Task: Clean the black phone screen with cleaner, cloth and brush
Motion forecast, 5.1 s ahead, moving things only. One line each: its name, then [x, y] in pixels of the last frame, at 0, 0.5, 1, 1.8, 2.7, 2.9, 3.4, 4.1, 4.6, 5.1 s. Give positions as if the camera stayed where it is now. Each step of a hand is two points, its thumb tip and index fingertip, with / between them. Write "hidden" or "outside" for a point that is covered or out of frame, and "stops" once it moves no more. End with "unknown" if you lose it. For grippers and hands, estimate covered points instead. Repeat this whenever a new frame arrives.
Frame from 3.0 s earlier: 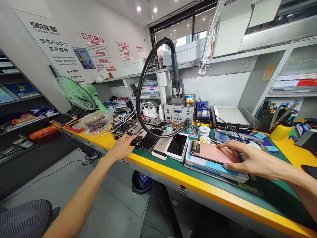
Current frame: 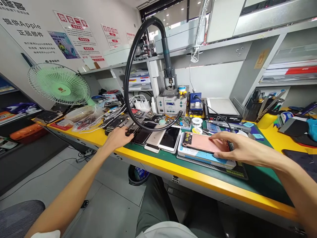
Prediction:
black phone screen with silver back: [130, 131] [119, 123] [80, 120] [210, 115] [205, 118] [204, 116] [199, 120] [196, 125] [203, 123] [204, 123]
left hand: [133, 134]/[129, 129] [127, 128]/[123, 127] [72, 139]/[86, 140] [208, 135]/[202, 130] [201, 115]/[198, 118] [198, 115]/[196, 117] [190, 112]/[203, 116] [199, 123]/[205, 119] [204, 125]/[206, 123] [203, 126]/[205, 123]

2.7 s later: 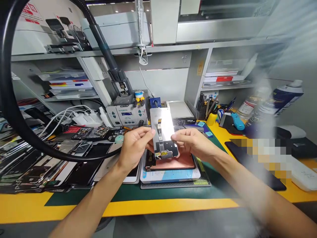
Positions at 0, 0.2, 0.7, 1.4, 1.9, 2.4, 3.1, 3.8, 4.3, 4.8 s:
black phone screen with silver back: [164, 134] [163, 131] [157, 141] [154, 149] [161, 145] [162, 145] [162, 144] [154, 151] [153, 153] [151, 150]
left hand: [159, 131]/[158, 134] [156, 131]/[156, 133] [143, 134]/[161, 134] [156, 148]/[164, 135] [162, 150]/[167, 139] [162, 149]/[166, 139] [164, 150]/[166, 138] [146, 134]/[174, 155] [147, 133]/[173, 157] [149, 130]/[167, 161]
right hand: [171, 136]/[174, 145] [171, 135]/[172, 143] [168, 146]/[169, 157] [169, 142]/[166, 141] [181, 146]/[183, 125] [183, 145]/[182, 128] [186, 143]/[183, 136] [182, 134]/[178, 144] [184, 127]/[179, 147] [179, 129]/[177, 139]

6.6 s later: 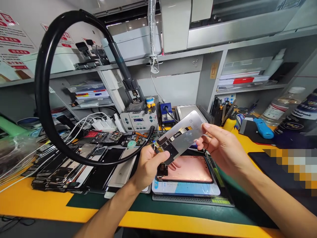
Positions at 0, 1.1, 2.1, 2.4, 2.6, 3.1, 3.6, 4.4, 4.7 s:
black phone screen with silver back: [179, 138] [188, 150] [183, 141] [183, 142] [183, 142] [182, 142] stops
left hand: [171, 152]/[176, 163] [172, 161]/[177, 177] [176, 173]/[195, 175] [179, 172]/[196, 175] [178, 174]/[195, 176] [181, 174]/[191, 187] [183, 179]/[192, 186] [187, 172]/[189, 189] [188, 168]/[184, 193]
right hand: [202, 125]/[200, 129] [200, 124]/[201, 130] [191, 141]/[195, 151] [191, 142]/[194, 151] [190, 142]/[193, 151] [189, 143]/[194, 152] [189, 142]/[194, 152] [188, 144]/[192, 152] [188, 146]/[192, 154]

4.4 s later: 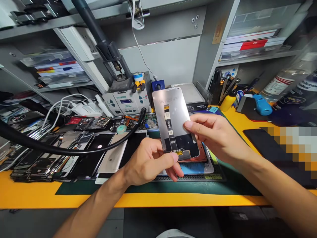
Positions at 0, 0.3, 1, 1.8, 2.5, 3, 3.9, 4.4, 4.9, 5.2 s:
black phone screen with silver back: [174, 123] [174, 124] [170, 125] [176, 117] [151, 113] [152, 116] [154, 117] [164, 126] [162, 131] [160, 135]
left hand: [182, 156]/[183, 173] [183, 152]/[178, 178] [163, 133]/[165, 144] [162, 138]/[163, 153] [147, 124]/[141, 145] [148, 123]/[140, 143] [148, 124]/[146, 141] [152, 130]/[156, 145] [161, 140]/[153, 152] [157, 134]/[148, 155]
right hand: [184, 125]/[188, 133] [183, 127]/[188, 136] [182, 125]/[189, 139] [192, 159]/[172, 130] [169, 163]/[163, 175] [169, 162]/[167, 170] [172, 178]/[178, 186] [171, 151]/[176, 145] [171, 160]/[180, 154] [169, 161]/[181, 158]

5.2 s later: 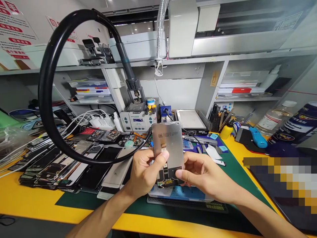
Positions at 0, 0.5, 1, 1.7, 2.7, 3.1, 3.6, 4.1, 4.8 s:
black phone screen with silver back: [168, 153] [167, 157] [167, 156] [171, 157] [183, 163] [185, 164] stops
left hand: [166, 152]/[157, 170] [162, 147]/[148, 169] [162, 147]/[147, 169] [165, 160]/[172, 157] [171, 167]/[183, 161] [172, 166]/[183, 160] [175, 166]/[185, 161] stops
right hand: [175, 177]/[184, 177] [173, 181]/[185, 180] [174, 180]/[183, 180] [199, 160]/[204, 147] [203, 163]/[202, 159] [201, 162]/[203, 161] [202, 163]/[205, 163] [200, 167]/[198, 170] [199, 169]/[200, 172]

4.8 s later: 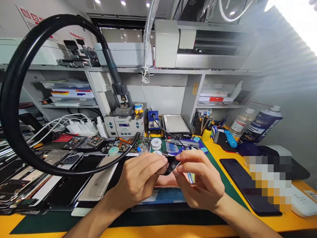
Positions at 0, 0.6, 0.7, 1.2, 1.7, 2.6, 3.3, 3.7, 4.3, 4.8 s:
black phone screen with silver back: [169, 165] [168, 164] [168, 164] [167, 164] [168, 164] [167, 163] [168, 163] [164, 162] [161, 158] [159, 142]
left hand: [159, 170]/[169, 165] [160, 170]/[168, 164] [158, 169]/[168, 164] [159, 169]/[169, 165] [158, 169]/[168, 164] [159, 169]/[168, 164] [158, 169]/[168, 164] [158, 168]/[167, 161] [158, 165]/[159, 154] [144, 142]/[142, 143]
right hand: [180, 170]/[179, 172] [179, 168]/[178, 170] [180, 168]/[177, 169] [180, 167]/[176, 167] [180, 165]/[176, 167] [180, 166]/[176, 167] [179, 165]/[176, 168] [176, 162]/[171, 158] [179, 153]/[176, 153] [181, 137]/[180, 138]

